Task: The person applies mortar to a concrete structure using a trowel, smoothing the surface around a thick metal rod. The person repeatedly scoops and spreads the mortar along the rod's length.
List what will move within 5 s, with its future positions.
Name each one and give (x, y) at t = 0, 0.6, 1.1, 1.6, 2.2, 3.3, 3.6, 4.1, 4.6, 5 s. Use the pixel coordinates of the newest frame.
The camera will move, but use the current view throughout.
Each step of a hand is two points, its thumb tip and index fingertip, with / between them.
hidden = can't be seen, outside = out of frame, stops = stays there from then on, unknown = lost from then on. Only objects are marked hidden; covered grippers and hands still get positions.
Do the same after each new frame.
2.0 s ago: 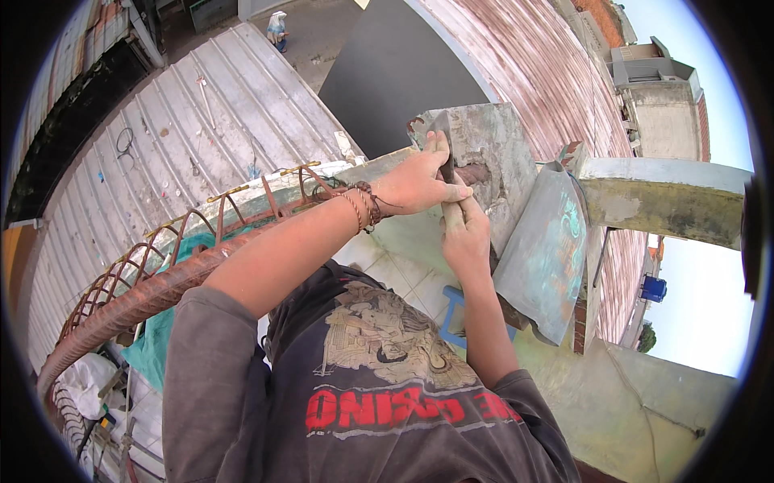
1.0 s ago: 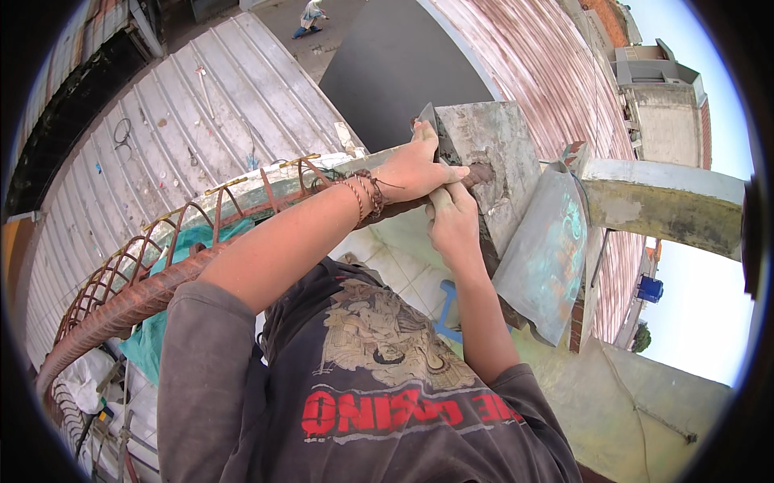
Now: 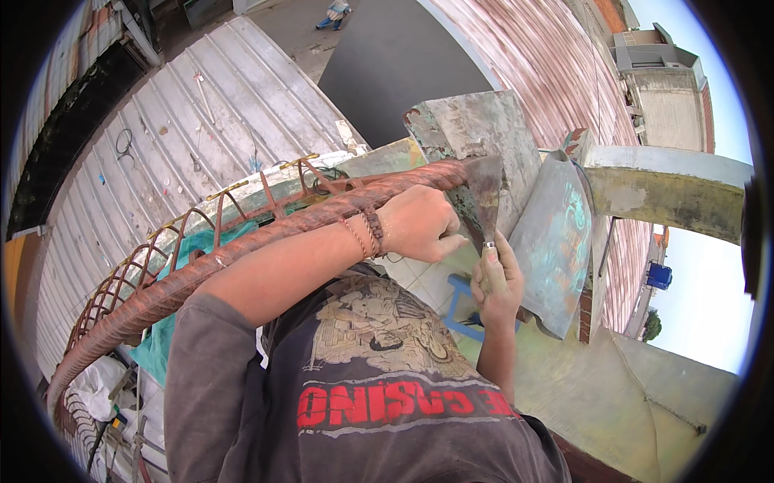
metal scraper with a wooden handle: (489, 227) (459, 256) (475, 273) (476, 274) (449, 242) (439, 230) (432, 226) (425, 172) (429, 174) (423, 167)
left hand: (457, 243)/(428, 240) (425, 266)/(439, 244) (447, 293)/(454, 230) (459, 307)/(476, 236) (452, 276)/(445, 217) (446, 255)/(432, 207) (447, 244)/(425, 196) (460, 243)/(431, 196) (463, 242)/(435, 199) (457, 236)/(430, 196)
right hand: (492, 251)/(490, 228) (458, 277)/(463, 261) (470, 287)/(475, 269) (475, 291)/(477, 275) (450, 262)/(453, 245) (439, 248)/(440, 232) (429, 240)/(434, 226) (461, 229)/(433, 201) (466, 230)/(431, 206) (453, 233)/(426, 211)

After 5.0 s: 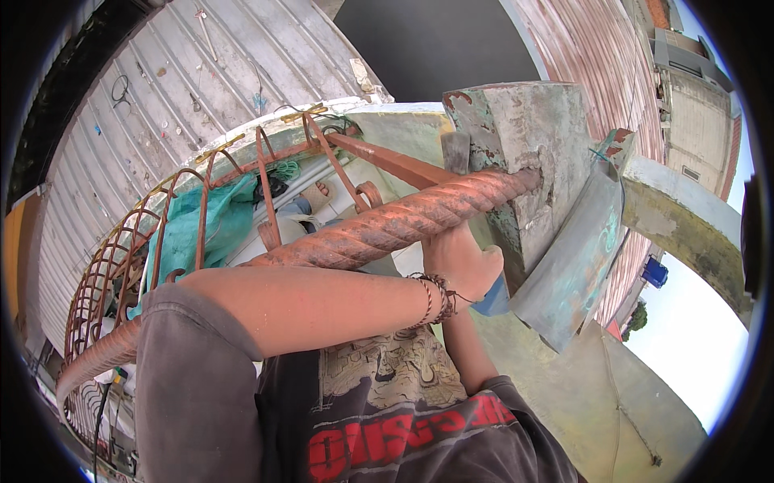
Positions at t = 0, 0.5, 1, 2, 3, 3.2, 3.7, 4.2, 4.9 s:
metal scraper with a wooden handle: (456, 155) (495, 208) (533, 272) (499, 172) (491, 194) (492, 196) (483, 187) stops
left hand: (484, 252)/(460, 194) (475, 248)/(461, 227) (519, 248)/(524, 215) (518, 187)/(483, 120) (504, 168)/(481, 131) (505, 171)/(478, 126) (492, 162)/(462, 111) (486, 146)/(458, 102) (486, 144)/(459, 101)
right hand: (478, 242)/(450, 207) (460, 257)/(461, 259) (516, 320)/(534, 277) (498, 239)/(506, 191) (483, 249)/(505, 194) (489, 248)/(508, 196) (483, 233)/(499, 182) (481, 221)/(488, 170) (481, 221)/(492, 165)

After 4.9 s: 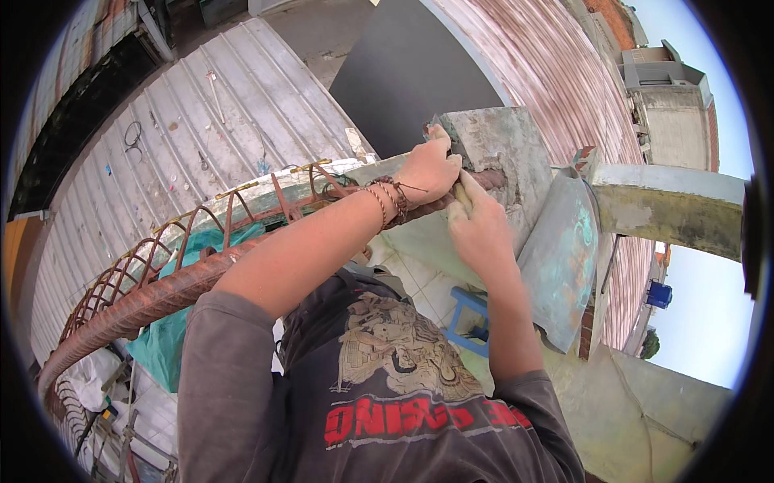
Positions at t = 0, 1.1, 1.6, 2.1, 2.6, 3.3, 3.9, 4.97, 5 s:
metal scraper with a wooden handle: (457, 185) (455, 169) (459, 179) (452, 181) (428, 176) (454, 188) (479, 201) hidden hidden
left hand: (455, 154)/(434, 131) (464, 162)/(434, 130) (450, 152)/(434, 149) (444, 154)/(447, 156) (409, 132)/(433, 145) (371, 85)/(378, 99) (367, 75)/(381, 91) (372, 83)/(386, 101) (372, 82)/(384, 101)
right hand: (457, 203)/(461, 167) (464, 208)/(468, 172) (461, 186)/(457, 179) (452, 188)/(463, 168) (421, 214)/(432, 205) (450, 175)/(450, 186) (469, 190)/(466, 200) (462, 161)/(456, 178) (469, 163)/(461, 178)

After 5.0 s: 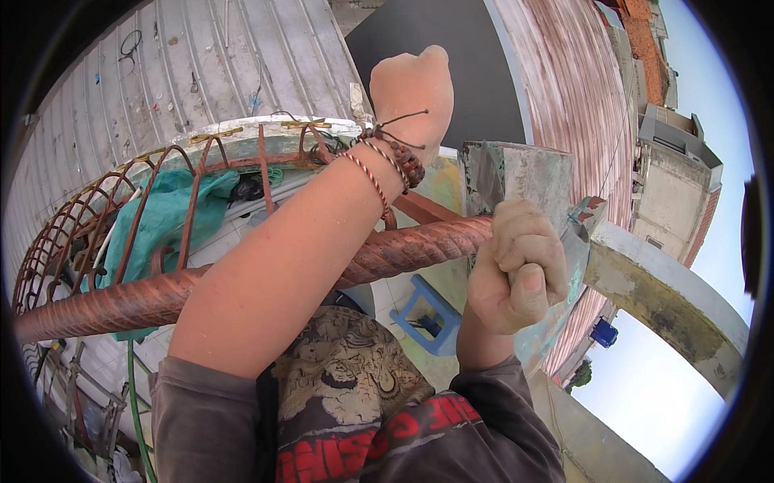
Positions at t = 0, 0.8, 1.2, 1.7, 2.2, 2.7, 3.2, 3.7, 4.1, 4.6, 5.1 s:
metal scraper with a wooden handle: hidden hidden hidden hidden hidden hidden hidden (490, 266) (492, 259) (466, 254) (491, 257)
left hand: (427, 64)/(433, 92) (435, 55)/(445, 84) (446, 58)/(452, 85) (456, 60)/(456, 76) (451, 61)/(450, 76) (456, 64)/(453, 76) (463, 85)/(458, 97) (446, 70)/(439, 101) (444, 70)/(437, 100) (448, 77)/(437, 108) (447, 77)/(433, 107)
right hand: (536, 262)/(509, 256) (493, 234)/(480, 233) (496, 230)/(487, 228) (505, 214)/(499, 220) (510, 193)/(500, 201) (506, 190)/(496, 198) (502, 219)/(492, 217) (462, 249)/(467, 238) (471, 240)/(470, 230) (448, 233)/(456, 225) (469, 228)/(467, 221)

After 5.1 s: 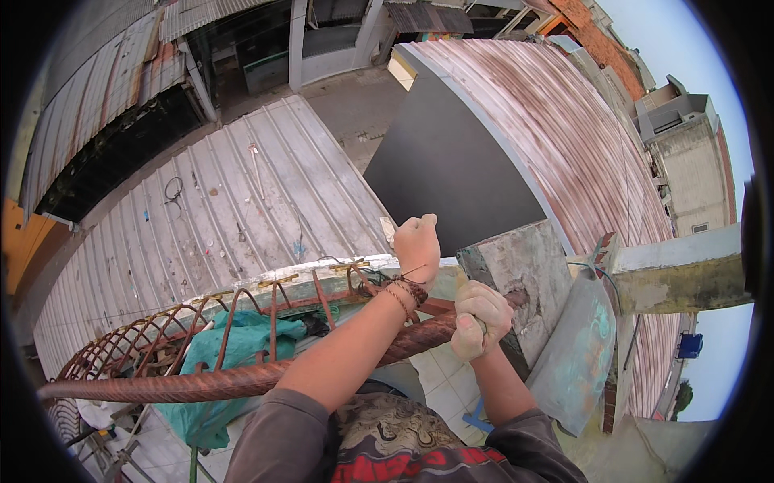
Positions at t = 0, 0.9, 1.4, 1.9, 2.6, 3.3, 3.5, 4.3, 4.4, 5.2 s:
metal scraper with a wooden handle: (480, 324) (526, 425) (493, 452) (494, 464) (483, 474) (458, 456) (466, 448) (497, 363) stops
left hand: (430, 216)/(428, 240) (482, 256)/(467, 240) (501, 296)/(493, 281) (554, 386)/(542, 394) (576, 398)/(570, 403) (514, 354)/(487, 320) (531, 358)/(499, 318) (513, 382)/(491, 335) (511, 387)/(491, 334) (514, 392)/(497, 334)
right hand: (457, 310)/(459, 307) (544, 419)/(533, 422) (514, 440)/(502, 446) (512, 462)/(502, 463) (499, 473)/(491, 472) (457, 467)/(454, 458) (465, 461)/(463, 448) (496, 382)/(502, 363) stops

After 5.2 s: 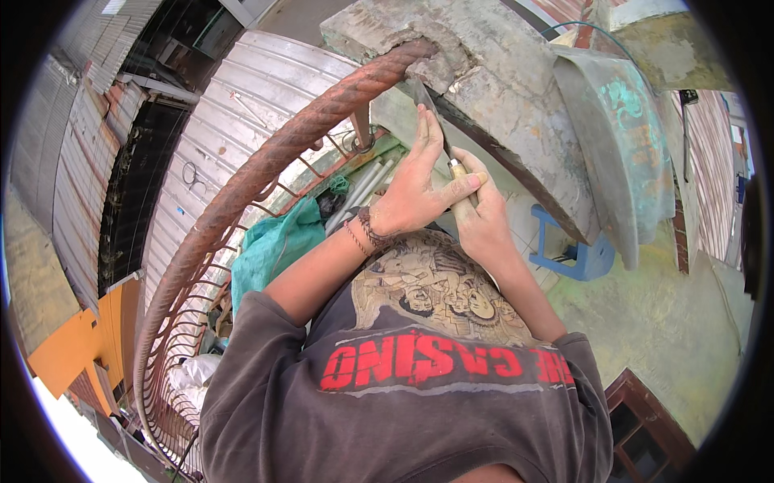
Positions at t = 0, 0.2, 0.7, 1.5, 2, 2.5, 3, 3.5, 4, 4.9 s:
metal scraper with a wooden handle: (450, 155) (448, 149) (450, 148) (444, 152) (421, 138) (416, 137) (418, 139) (413, 141) (422, 137) (426, 145)
left hand: (480, 185)/(429, 112) (475, 179)/(425, 108) (474, 177)/(427, 110) (458, 161)/(424, 120) (442, 146)/(421, 119) (440, 157)/(416, 116) (435, 163)/(408, 109) (424, 153)/(401, 110) (443, 169)/(418, 127) (444, 168)/(432, 157)
right hand: (457, 183)/(457, 153) (456, 179)/(457, 149) (455, 174)/(454, 146) (449, 171)/(445, 142) (423, 159)/(419, 145) (422, 165)/(417, 137) (425, 166)/(422, 137) (411, 159)/(410, 134) (428, 173)/(427, 143) (433, 178)/(428, 154)

